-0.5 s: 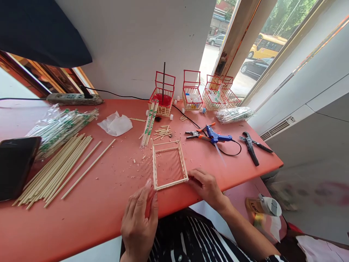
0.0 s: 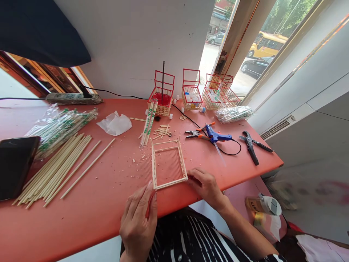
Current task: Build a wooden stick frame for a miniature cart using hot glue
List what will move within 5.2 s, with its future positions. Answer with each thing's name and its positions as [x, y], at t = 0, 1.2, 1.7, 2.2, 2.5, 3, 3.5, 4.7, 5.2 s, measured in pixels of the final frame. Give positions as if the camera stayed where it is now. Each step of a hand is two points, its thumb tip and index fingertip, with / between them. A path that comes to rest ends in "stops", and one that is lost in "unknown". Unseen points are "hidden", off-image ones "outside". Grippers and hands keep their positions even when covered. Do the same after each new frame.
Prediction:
wooden stick cart frame: [168, 164] [168, 164] [154, 134] [148, 127] [147, 132] [148, 131] [149, 130] [151, 133] [152, 133]
left hand: [154, 196]/[152, 184] [154, 194]/[153, 184] [138, 160]/[139, 153] [131, 146]/[129, 137] [128, 149]/[126, 140] [129, 152]/[124, 140] [131, 153]/[125, 139] [134, 154]/[130, 141] [134, 154]/[132, 142]
right hand: [187, 179]/[184, 177] [186, 177]/[183, 176] [174, 148]/[174, 149] [167, 140]/[168, 140] [167, 140]/[168, 138] [169, 140]/[166, 127] [171, 140]/[166, 127] stops

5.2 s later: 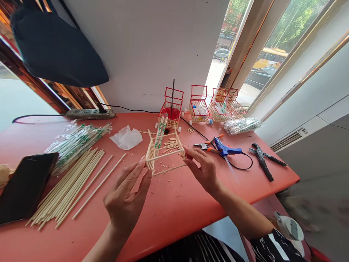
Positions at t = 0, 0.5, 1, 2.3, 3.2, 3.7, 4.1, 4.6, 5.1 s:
wooden stick cart frame: [165, 151] [165, 151] [165, 151] [166, 152] [167, 175] [165, 177] [163, 174] stops
left hand: [148, 172]/[147, 161] [148, 172]/[147, 160] [148, 172]/[147, 161] [145, 173]/[147, 161] [149, 213]/[151, 207] [152, 217]/[154, 207] [168, 206]/[175, 196] [177, 194]/[185, 187] [178, 193]/[185, 187]
right hand: [185, 159]/[181, 146] [186, 159]/[181, 147] [185, 159]/[181, 147] [186, 159]/[181, 147] [190, 185]/[193, 178] [186, 188]/[188, 184] [186, 187]/[186, 187] [184, 189]/[185, 190] [185, 188]/[186, 191]

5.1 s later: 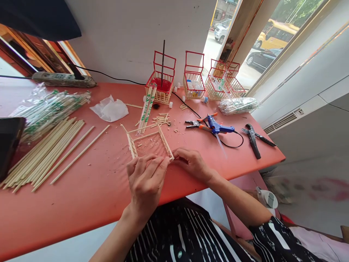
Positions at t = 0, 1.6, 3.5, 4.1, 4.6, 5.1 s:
short wooden stick piece: hidden hidden hidden [190, 127] [166, 169] [164, 165]
left hand: [165, 163]/[171, 158] [130, 149]/[134, 142] [109, 130]/[113, 136] [110, 131]/[114, 136] [112, 131]/[118, 137] [114, 131]/[118, 138]
right hand: [173, 161]/[174, 163] [178, 131]/[174, 131] [161, 121]/[161, 121] [189, 122]/[191, 125] [166, 168]/[164, 170] [163, 164]/[164, 166]

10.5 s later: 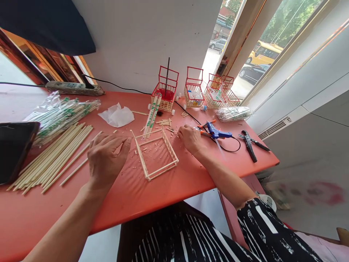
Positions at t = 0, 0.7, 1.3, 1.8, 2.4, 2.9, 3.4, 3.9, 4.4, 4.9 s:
wooden stick cart frame: [156, 155] [156, 155] [156, 155] [156, 150] [156, 149] [154, 145] [156, 139] stops
left hand: [129, 140]/[130, 143] [123, 146]/[131, 139] [127, 140]/[133, 136] [166, 166]/[169, 156] [170, 164]/[174, 161] [165, 158]/[169, 153] [165, 149]/[170, 144] [166, 148]/[173, 142] [168, 148]/[173, 143] [165, 147]/[172, 139]
right hand: [180, 132]/[179, 134] [178, 138]/[176, 141] [182, 156]/[177, 157] [180, 164]/[179, 161] [179, 162]/[177, 162] [172, 158]/[174, 155] [171, 150]/[174, 149] [172, 150]/[173, 149] [172, 150]/[173, 149] [173, 146]/[173, 147]

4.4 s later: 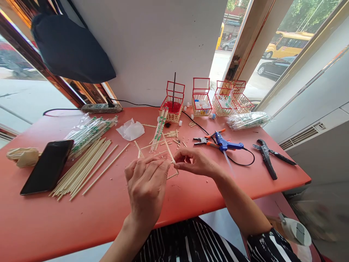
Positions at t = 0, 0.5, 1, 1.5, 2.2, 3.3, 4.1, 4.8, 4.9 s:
wooden stick cart frame: [156, 156] [156, 156] [161, 155] [162, 154] [158, 146] stops
left hand: [167, 166]/[173, 161] [164, 166]/[170, 158] [141, 172]/[136, 157] [145, 170]/[141, 158] [148, 172]/[141, 161] [149, 173]/[138, 163] stops
right hand: [172, 169]/[175, 165] [172, 165]/[175, 164] [175, 154]/[179, 156] [177, 151]/[180, 154] [178, 150]/[177, 151] [177, 149]/[172, 140] stops

